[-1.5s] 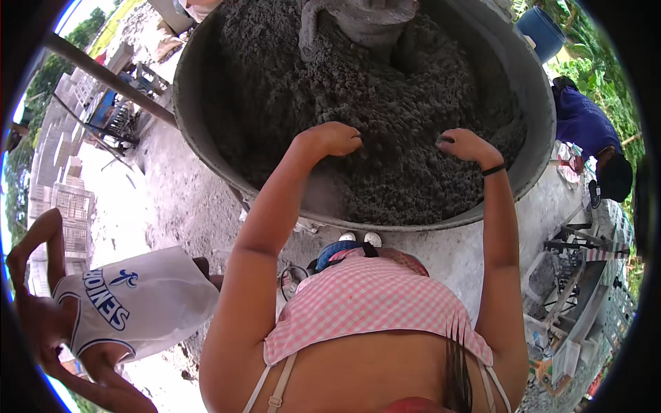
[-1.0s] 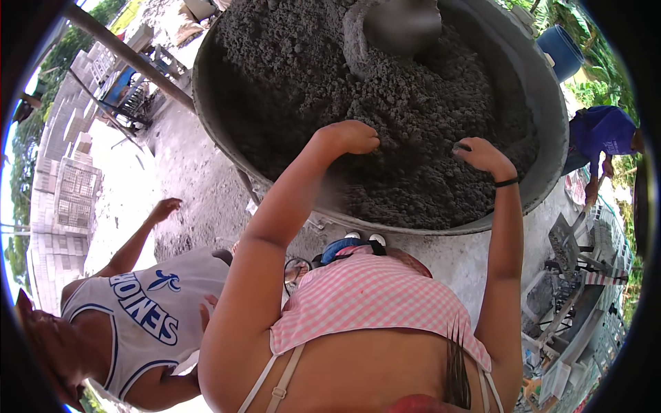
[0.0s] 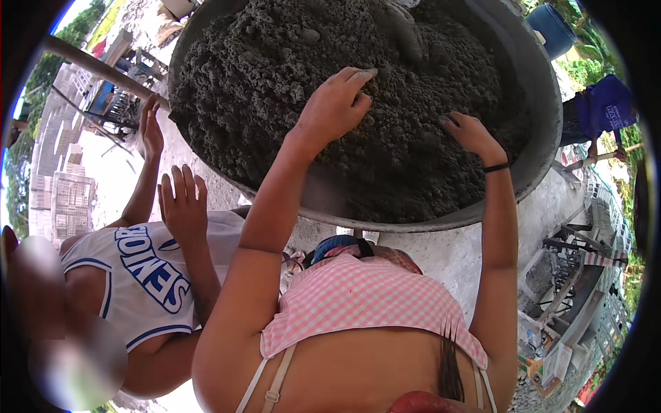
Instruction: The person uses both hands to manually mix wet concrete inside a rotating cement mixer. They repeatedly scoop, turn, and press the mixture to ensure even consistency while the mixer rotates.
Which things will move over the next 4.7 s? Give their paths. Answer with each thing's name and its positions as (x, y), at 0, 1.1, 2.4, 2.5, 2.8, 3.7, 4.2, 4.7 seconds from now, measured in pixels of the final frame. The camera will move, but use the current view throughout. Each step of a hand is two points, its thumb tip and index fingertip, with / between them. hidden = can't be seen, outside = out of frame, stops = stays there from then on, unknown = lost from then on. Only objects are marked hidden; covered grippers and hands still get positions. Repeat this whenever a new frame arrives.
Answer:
small gray concrete lump: hidden hidden (475, 115) (476, 113) (469, 130) (454, 101) (448, 90) (454, 93)
left hand: (364, 94)/(373, 72) (432, 77)/(439, 65) (400, 119)/(385, 106) (399, 122)/(386, 109) (390, 124)/(380, 115) (430, 134)/(416, 127) (385, 130)/(372, 128) (371, 125)/(355, 123)
right hand: (442, 124)/(451, 118) (462, 95)/(477, 67) (471, 119)/(470, 105) (470, 120)/(469, 106) (462, 137)/(464, 120) (472, 62)/(474, 63) (449, 94)/(446, 86) (453, 99)/(449, 92)

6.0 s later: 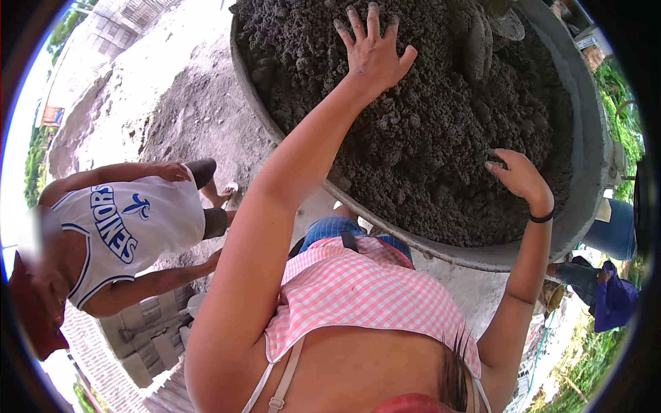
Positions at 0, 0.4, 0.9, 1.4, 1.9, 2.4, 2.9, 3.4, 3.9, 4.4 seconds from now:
small gray concrete lump: (496, 160) (480, 148) hidden hidden hidden hidden hidden hidden hidden hidden
left hand: (408, 45)/(389, 12) (252, 56)/(248, 63) (291, 78)/(280, 91) (330, 58)/(326, 63) (338, 147)/(338, 142) (340, 148)/(328, 142) (332, 61)/(324, 64) (332, 72)/(315, 76) (351, 72)/(334, 71) (351, 30)/(336, 33)
right hand: (490, 165)/(496, 152) (471, 146)/(480, 134) (479, 126)/(501, 102) (536, 191)/(557, 171) (478, 259)/(481, 242) (445, 239)/(459, 229) (470, 171)/(484, 171) (460, 150)/(483, 146) (432, 175)/(456, 163) (390, 205)/(403, 187)

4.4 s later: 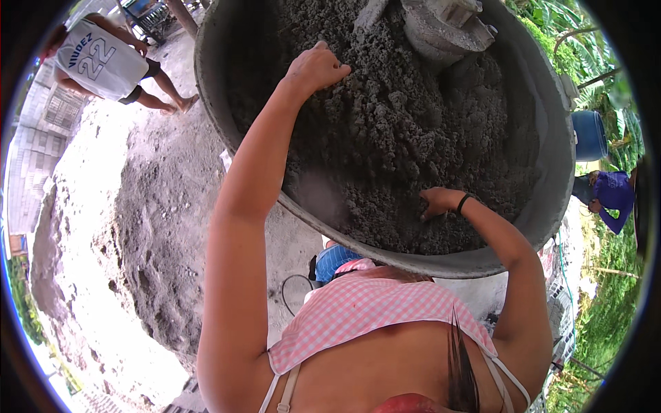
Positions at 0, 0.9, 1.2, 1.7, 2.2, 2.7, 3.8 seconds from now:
small gray concrete lump: hidden hidden hidden (467, 213) (483, 207) hidden hidden
rounded gray concrete lump: hidden (322, 42) (337, 41) (313, 51) (254, 82) (300, 51) hidden
left hand: (345, 69)/(327, 76) (342, 50)/(331, 56) (358, 54)/(351, 52) (336, 63)/(337, 58) (272, 78)/(281, 76) (317, 45)/(313, 50) (358, 153)/(354, 150)
right hand: (424, 216)/(422, 196) (390, 145)/(406, 114) (414, 176)/(429, 146) (461, 224)/(463, 205) (478, 209)/(483, 190) (484, 227)/(506, 207) (475, 195)/(476, 183)

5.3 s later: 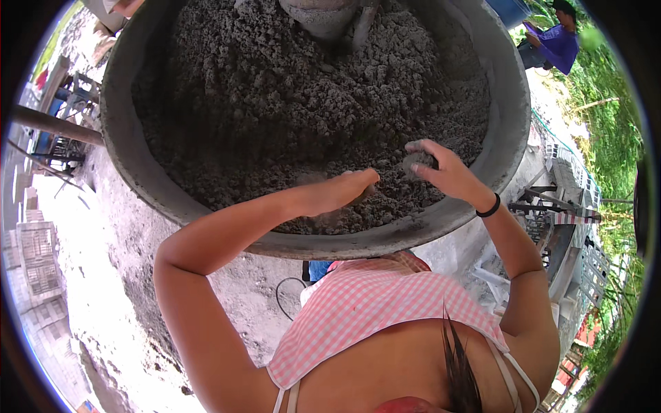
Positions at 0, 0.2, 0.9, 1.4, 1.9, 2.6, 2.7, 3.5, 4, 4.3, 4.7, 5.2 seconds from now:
small gray concrete lump: (418, 163) (408, 217) (386, 167) (490, 121) hidden hidden hidden hidden hidden hidden hidden hidden
rounded gray concrete lump: hidden hidden (372, 127) (510, 132) hidden hidden hidden hidden hidden hidden hidden hidden
large dark concrete lump: hidden hidden hidden hidden hidden hidden hidden hidden hidden hidden (229, 144) (187, 95)
left hand: (375, 188)/(373, 203) (375, 205)/(368, 219) (369, 182)/(375, 143) (334, 184)/(346, 111) (138, 135)/(155, 71) (131, 167)/(136, 134) (136, 151)/(140, 125) (222, 179)/(226, 166) (214, 171)/(214, 168) (197, 154)/(198, 150) (233, 151)/(229, 138) (152, 91)/(173, 90)
right hand: (416, 174)/(412, 155) (412, 214)/(399, 190) (396, 147)/(384, 154) (524, 120)/(511, 113) unknown

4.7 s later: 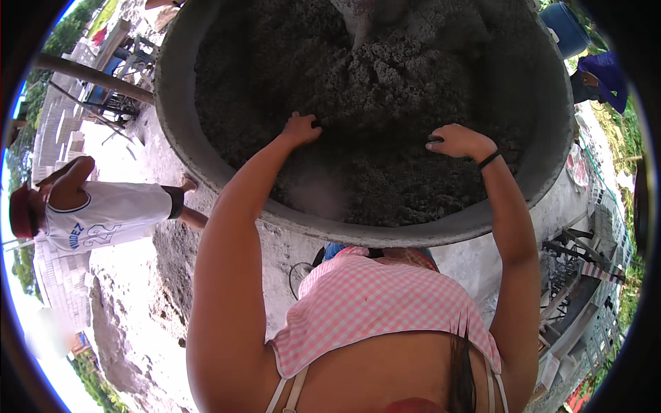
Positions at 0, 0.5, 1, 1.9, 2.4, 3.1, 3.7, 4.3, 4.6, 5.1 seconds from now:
large dark concrete lump: (313, 124) (317, 52) (271, 92) (241, 92) (224, 93) (136, 135) (178, 103) (198, 96) (211, 91) (269, 99)
small dark concrete lump: hidden hidden hidden hidden (366, 124) (498, 128) (524, 141) (562, 155) (545, 147) (490, 161)
left hand: (317, 131)/(313, 118) (280, 35)/(306, 42) (251, 66)/(275, 77) (302, 140)/(293, 155) (239, 87)/(234, 88) (127, 139)/(130, 117) (148, 120)/(159, 93) (152, 102)/(183, 80) (168, 94)/(199, 73) (249, 83)/(273, 83)
right hand: (428, 144)/(433, 135) (421, 135)/(427, 130) (427, 155)/(431, 145) (425, 168)/(430, 157) (373, 140)/(368, 117) (480, 131)/(484, 120) (513, 132)/(520, 132) (555, 142)/(564, 145) (532, 139)/(545, 139) (480, 166)/(489, 155)

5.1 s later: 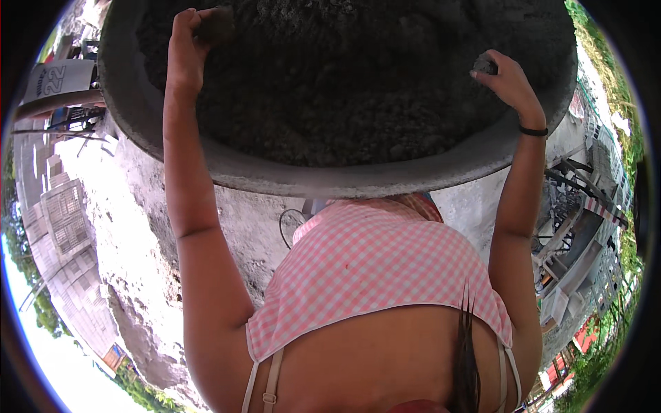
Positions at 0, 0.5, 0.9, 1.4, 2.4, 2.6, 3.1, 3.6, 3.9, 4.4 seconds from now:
large dark concrete lump: (215, 27) (254, 45) (288, 79) (338, 134) (334, 30) (382, 95) hidden hidden hidden hidden
small dark concrete lump: (484, 67) (436, 54) (427, 78) (410, 118) (423, 96) hidden hidden hidden hidden hidden
left hand: (190, 16)/(217, 11) (270, 42)/(260, 46) (280, 49)/(272, 54) (351, 103)/(351, 113) (325, 49)/(356, 28) (359, 164)/(400, 106) (157, 43)/outside (67, 94)/(74, 52) (46, 124)/(49, 93) (39, 124)/(46, 97)
right hand: (474, 72)/(483, 62) (441, 67)/(435, 55) (450, 116)/(441, 101) (403, 119)/(405, 107) (432, 66)/(405, 71) (393, 70)/(355, 81) unknown

